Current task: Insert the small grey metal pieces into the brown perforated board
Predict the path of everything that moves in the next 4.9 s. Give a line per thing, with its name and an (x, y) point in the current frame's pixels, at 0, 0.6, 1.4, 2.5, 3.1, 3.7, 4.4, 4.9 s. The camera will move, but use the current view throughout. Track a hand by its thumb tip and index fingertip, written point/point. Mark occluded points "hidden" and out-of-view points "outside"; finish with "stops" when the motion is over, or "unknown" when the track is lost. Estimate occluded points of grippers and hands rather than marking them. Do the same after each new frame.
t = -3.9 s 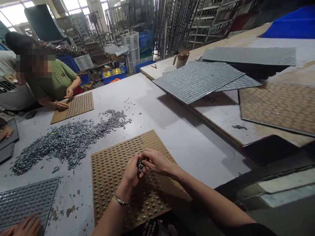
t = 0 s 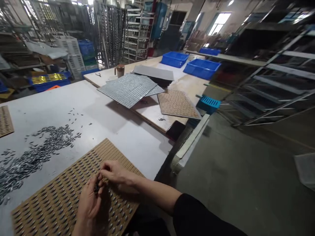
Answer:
handful of small grey metal pieces: (96, 187) (90, 198) (98, 199) (92, 202) (96, 195) (96, 203) (97, 198) (98, 200)
left hand: (98, 176)/(99, 174) (91, 183)/(94, 182) (102, 181)/(102, 180) (94, 185)/(93, 184) (98, 183)/(98, 181) (98, 187)/(98, 182) (99, 185)/(99, 184) (95, 185)/(102, 185)
right hand: (103, 170)/(102, 172) (105, 163)/(106, 166) (102, 179)/(103, 181) (107, 167)/(104, 169) (109, 167)/(110, 171) (108, 172)/(109, 174) (112, 170)/(112, 174) (109, 174)/(108, 175)

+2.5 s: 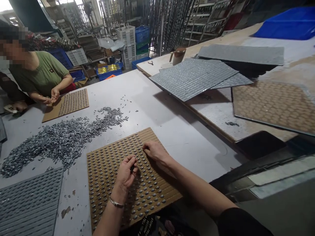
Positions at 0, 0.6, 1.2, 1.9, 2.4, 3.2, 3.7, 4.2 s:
handful of small grey metal pieces: (132, 169) (136, 166) (135, 172) (137, 169) (138, 171) (146, 181) (149, 185) (143, 180)
left hand: (136, 158)/(134, 157) (139, 158)/(139, 157) (140, 161)/(139, 158) (139, 160)/(138, 159) (137, 158)/(141, 161) (148, 168)/(150, 173) (151, 174)/(151, 179) (148, 171)/(147, 170)
right hand: (146, 149)/(143, 150) (149, 150)/(149, 154) (148, 153)/(148, 155) (150, 153)/(150, 157) (148, 155)/(147, 156) (151, 171)/(151, 175) (155, 174)/(153, 178) (153, 161)/(153, 164)

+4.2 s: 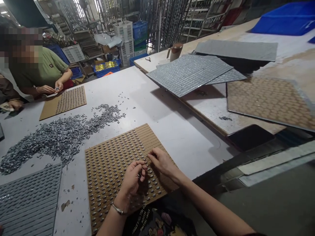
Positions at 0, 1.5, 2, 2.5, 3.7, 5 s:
handful of small grey metal pieces: (140, 173) (142, 175) (137, 172) (143, 178) (138, 177) (143, 180)
left hand: (144, 164)/(144, 164) (145, 163)/(144, 166) (140, 164)/(143, 162) (147, 166)/(148, 172) (141, 163)/(142, 167) (144, 167)/(149, 171)
right hand: (149, 155)/(150, 159) (148, 159)/(149, 162) (147, 159)/(145, 159) (150, 168)/(150, 171) (149, 162)/(148, 163) (150, 174)/(148, 174)

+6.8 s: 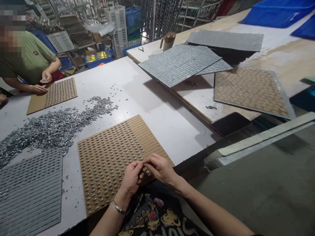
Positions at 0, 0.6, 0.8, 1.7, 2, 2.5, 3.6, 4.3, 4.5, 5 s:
handful of small grey metal pieces: (140, 174) (133, 174) (134, 174) (134, 174) (134, 175) (134, 174) (144, 190) (140, 188) stops
left hand: (143, 161)/(144, 167) (136, 160)/(136, 164) (139, 163)/(138, 162) (135, 161)/(136, 164) (135, 162)/(136, 165) (136, 161)/(137, 164) (150, 181)/(150, 177) (145, 174)/(146, 173) (146, 175)/(145, 174) (145, 172)/(144, 174)
right hand: (146, 164)/(144, 165) (146, 153)/(146, 155) (147, 154)/(147, 155) (147, 153)/(147, 155) (144, 149)/(145, 151) (146, 151)/(147, 153) (154, 161)/(153, 164) (149, 158)/(150, 157) (151, 166)/(152, 168) (151, 165)/(152, 169)

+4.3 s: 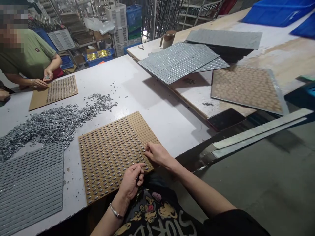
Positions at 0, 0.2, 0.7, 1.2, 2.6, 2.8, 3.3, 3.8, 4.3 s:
handful of small grey metal pieces: (138, 178) (139, 179) (140, 177) (139, 177) (138, 179) (138, 177) (144, 183) (143, 188) (142, 186)
left hand: (142, 166)/(144, 166) (144, 167)/(142, 167) (142, 164)/(141, 167) (136, 163)/(142, 165) (140, 166)/(143, 171) (137, 164)/(142, 169) (139, 166)/(149, 169) (149, 177)/(149, 177) (147, 172)/(150, 176)
right hand: (147, 152)/(148, 151) (149, 159)/(149, 160) (149, 159)/(150, 162) (147, 158)/(146, 156) (151, 159)/(151, 161) (150, 158)/(150, 160) (145, 179)/(143, 180) (154, 162)/(153, 165) (151, 161)/(153, 165)

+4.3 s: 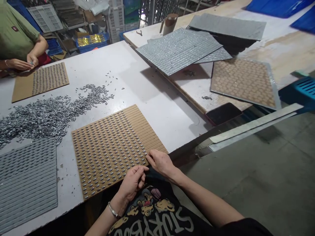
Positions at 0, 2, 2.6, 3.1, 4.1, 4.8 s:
handful of small grey metal pieces: (139, 181) (139, 179) (140, 185) (126, 159) (114, 128) (116, 125)
left hand: (144, 167)/(147, 170) (136, 163)/(145, 167) (144, 169)/(145, 177) (129, 147)/(131, 154) (116, 122)/(115, 121) (120, 116)/(118, 118)
right hand: (148, 155)/(149, 159) (148, 169)/(146, 168) (146, 179)/(149, 181) (133, 153)/(132, 153) (123, 109)/(123, 112) (121, 113)/(120, 115)

